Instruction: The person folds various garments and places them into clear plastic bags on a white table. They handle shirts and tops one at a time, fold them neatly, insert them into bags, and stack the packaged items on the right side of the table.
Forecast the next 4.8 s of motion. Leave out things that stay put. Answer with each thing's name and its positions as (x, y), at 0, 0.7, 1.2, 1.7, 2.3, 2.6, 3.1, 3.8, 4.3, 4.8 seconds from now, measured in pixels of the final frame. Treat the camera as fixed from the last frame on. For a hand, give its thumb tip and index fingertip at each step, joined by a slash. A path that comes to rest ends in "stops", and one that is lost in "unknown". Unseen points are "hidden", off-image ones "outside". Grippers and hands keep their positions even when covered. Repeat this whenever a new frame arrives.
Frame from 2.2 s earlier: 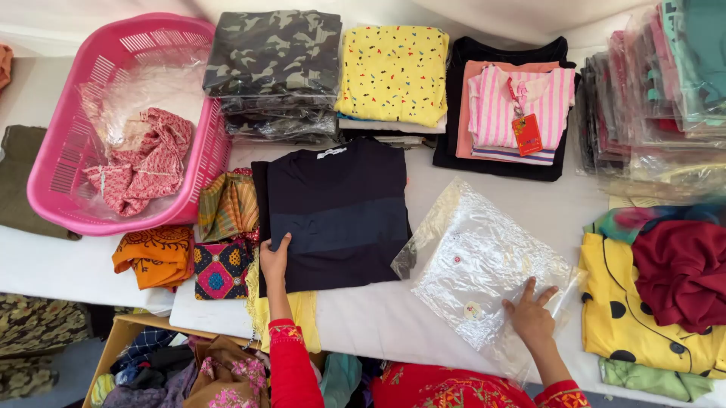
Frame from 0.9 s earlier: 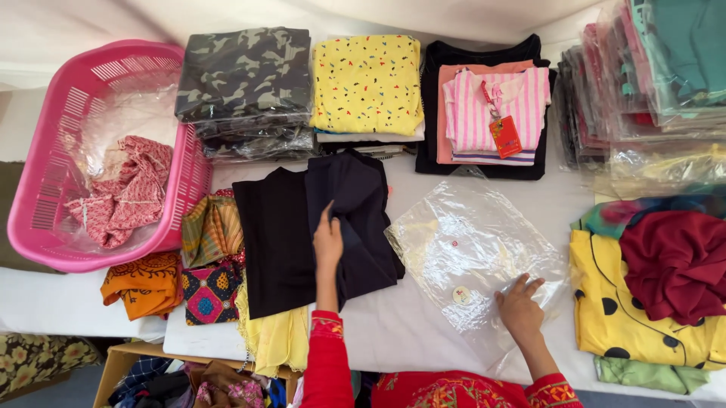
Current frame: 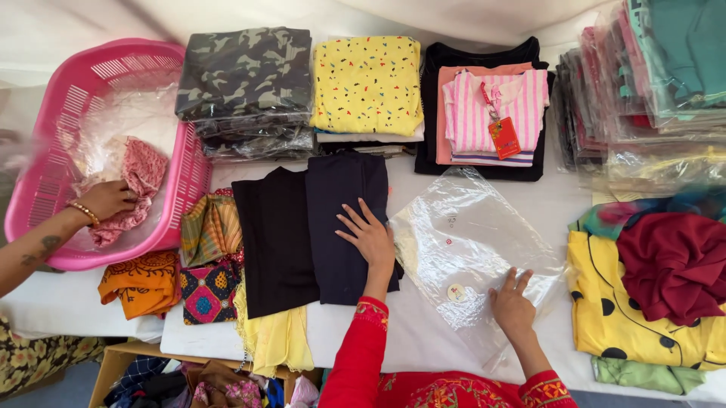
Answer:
navy blue T-shirt: (351, 229) (349, 228) (343, 225) (337, 226) (455, 235) (474, 256) (470, 255) (592, 288) (613, 378) outside
clear plastic bag with round stickers: (474, 258) (474, 258) (474, 258) (474, 258) (474, 258) (474, 258) (474, 258) (474, 258) (459, 256) (468, 254)
left hand: (391, 223)/(358, 198) (382, 219)/(368, 200) (369, 213)/(360, 200) (325, 207)/(321, 202) (466, 252)/(475, 245) (468, 311)/(486, 300) (428, 283)/(437, 268) (501, 317)/(484, 280) (498, 319)/(512, 300) (511, 306)/(519, 286)
right hand: (491, 290)/(517, 267) (487, 291)/(514, 267) (487, 298)/(513, 268) (487, 300)/(514, 271) (518, 289)/(532, 271) (529, 287)/(558, 268) (440, 288)/(436, 247) (622, 286)/(632, 263) (626, 374)/(623, 352) (618, 407)/(615, 375)

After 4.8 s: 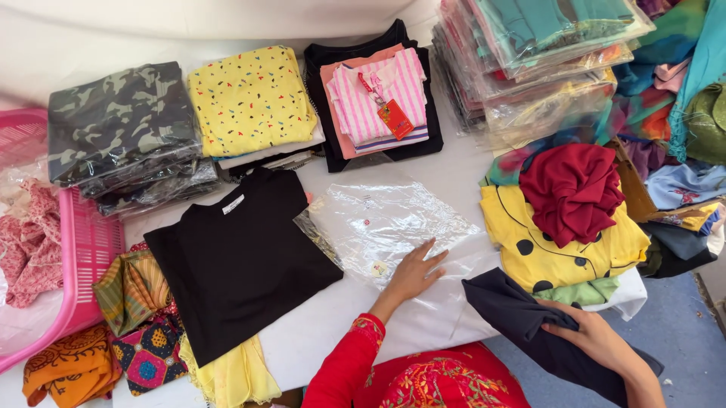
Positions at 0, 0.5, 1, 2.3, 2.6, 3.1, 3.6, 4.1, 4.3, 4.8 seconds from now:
navy blue T-shirt: (556, 334) (554, 335) (552, 336) (520, 322) (472, 310) (433, 296) (400, 270) stops
clear plastic bag with round stickers: (391, 236) (392, 242) (393, 240) (379, 232) (367, 243) (353, 238) (341, 234) (328, 239) stops
left hand: (444, 271)/(447, 251) (433, 287)/(447, 272) (440, 270)/(447, 267) (429, 246)/(437, 243) (448, 266)/(454, 261) (458, 297)/(461, 272) (455, 311)/(460, 284) (454, 318)/(453, 287) (458, 328)/(450, 293) (446, 334)/(441, 299)
right hand: (546, 328)/(539, 301) (543, 326)/(541, 302) (552, 329)/(550, 304) (501, 304)/(495, 279) (470, 288)/(465, 268) (422, 293)/(419, 268) (385, 286)/(386, 250) (385, 284)/(375, 260) (383, 285)/(371, 253) (421, 250)/(406, 233)

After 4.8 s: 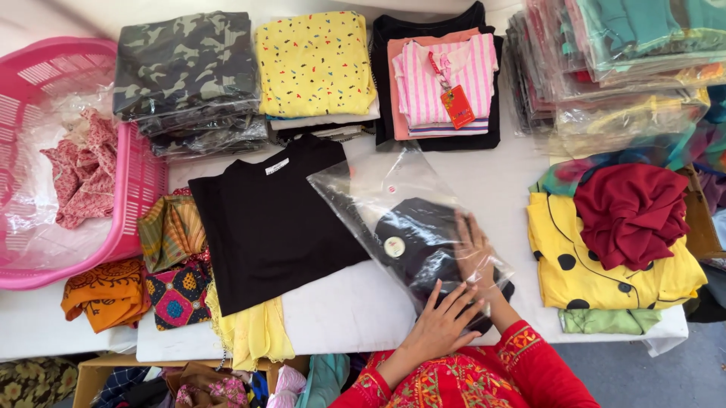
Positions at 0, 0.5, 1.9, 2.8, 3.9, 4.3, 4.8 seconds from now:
navy blue T-shirt: (437, 261) (439, 264) (458, 272) (430, 241) (419, 223) (414, 232) (414, 234)
clear plastic bag with round stickers: (408, 227) (409, 232) (449, 252) (430, 242) (426, 234) (417, 242) (417, 245)
left hand: (478, 336)/(480, 300) (381, 279)/(385, 268) (398, 287)/(427, 286) (393, 286)/(419, 287) (387, 287)/(413, 288) (380, 291)/(397, 317) (357, 310)/(374, 303)
right hand: (463, 246)/(451, 225) (440, 250)/(429, 228) (471, 250)/(438, 229) (403, 206)/(426, 172) (397, 228)/(403, 191) (424, 287)/(421, 278) (435, 296)/(431, 272)

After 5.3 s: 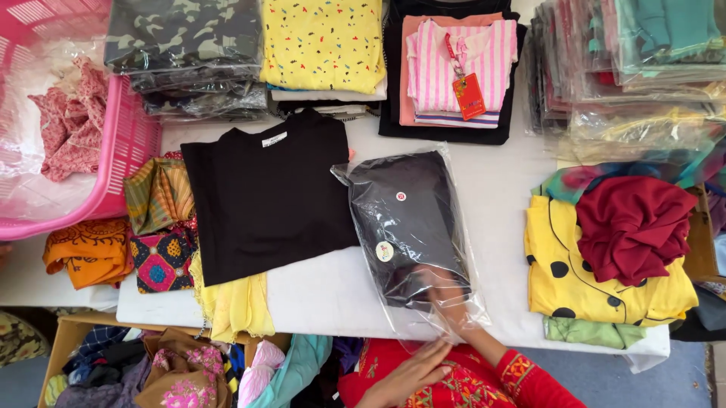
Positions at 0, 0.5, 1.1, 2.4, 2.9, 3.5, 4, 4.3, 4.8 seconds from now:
navy blue T-shirt: (407, 229) (410, 229) (439, 237) (438, 240) (441, 235) (430, 228) (425, 225) (428, 228) (419, 224)
clear plastic bag with round stickers: (410, 238) (412, 237) (442, 247) (437, 246) (438, 244) (430, 237) (427, 235) (432, 236) (422, 234)
left hand: (447, 372)/(448, 342) (483, 323)/(457, 290) (453, 316)/(407, 292) (365, 192)/(357, 185) (366, 190)/(351, 173) (362, 184)/(354, 177) (362, 186)/(349, 178) (362, 187)/(350, 178) (356, 184)/(343, 174)
right hand: (424, 279)/(418, 263) (469, 263)/(454, 240) (467, 276)/(472, 250) (406, 217)/(410, 202) (404, 210)/(412, 188) (376, 222)/(377, 193) (376, 205)/(382, 177) (409, 183)/(439, 158) (362, 214)/(367, 198)

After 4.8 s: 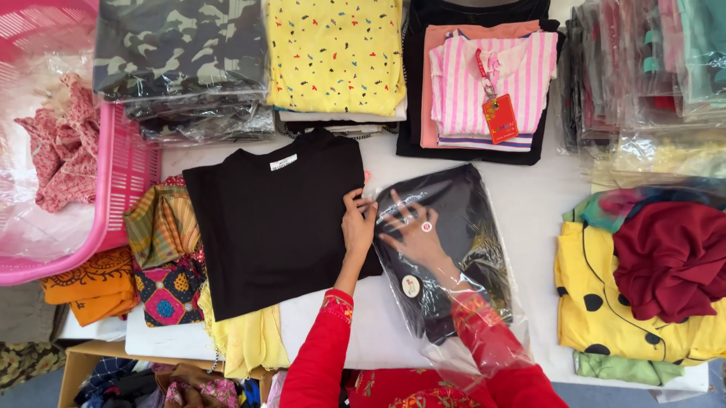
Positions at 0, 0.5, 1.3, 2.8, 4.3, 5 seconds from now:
navy blue T-shirt: (444, 249) (452, 251) (467, 273) (457, 263) (463, 256) (461, 257)
clear plastic bag with round stickers: (447, 261) (454, 262) (468, 282) (459, 272) (463, 256) (461, 257)
left hand: (375, 205)/(361, 193) (451, 307)/(447, 264) (481, 337)/(488, 301) (419, 360)/(399, 334) (461, 306)/(449, 273) (458, 300)/(445, 267)
right hand: (382, 238)/(387, 218) (425, 334)/(428, 293) (537, 378)/(556, 370) (539, 337)/(555, 309) (484, 305)/(496, 270) (481, 295)/(490, 263)

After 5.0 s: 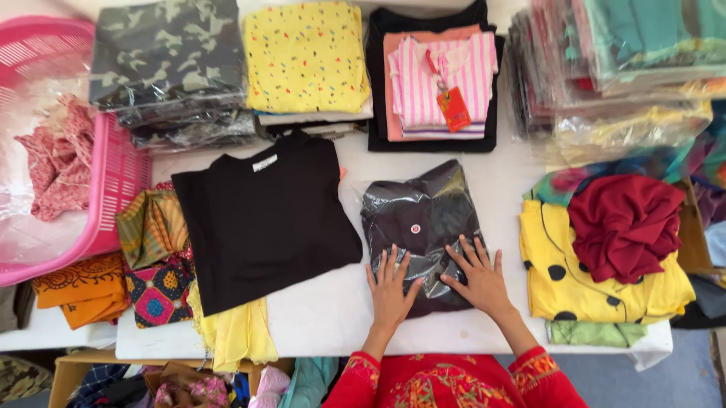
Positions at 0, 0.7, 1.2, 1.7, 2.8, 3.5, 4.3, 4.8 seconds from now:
navy blue T-shirt: (422, 240) (422, 237) (423, 236) (427, 238) (452, 252) outside outside (673, 4)
clear plastic bag with round stickers: (422, 240) (422, 237) (423, 236) (427, 238) (452, 252) outside outside (672, 6)
left hand: (422, 279)/(408, 250) (411, 232)/(393, 206) (390, 234)/(383, 217) (383, 301)/(369, 289) (416, 297)/(409, 277) (613, 39)/(565, 1) outside outside
right hand: (443, 274)/(449, 245) (418, 233)/(429, 201) (437, 227)/(448, 199) (484, 272)/(501, 275) (522, 278)/(527, 252) outside outside outside

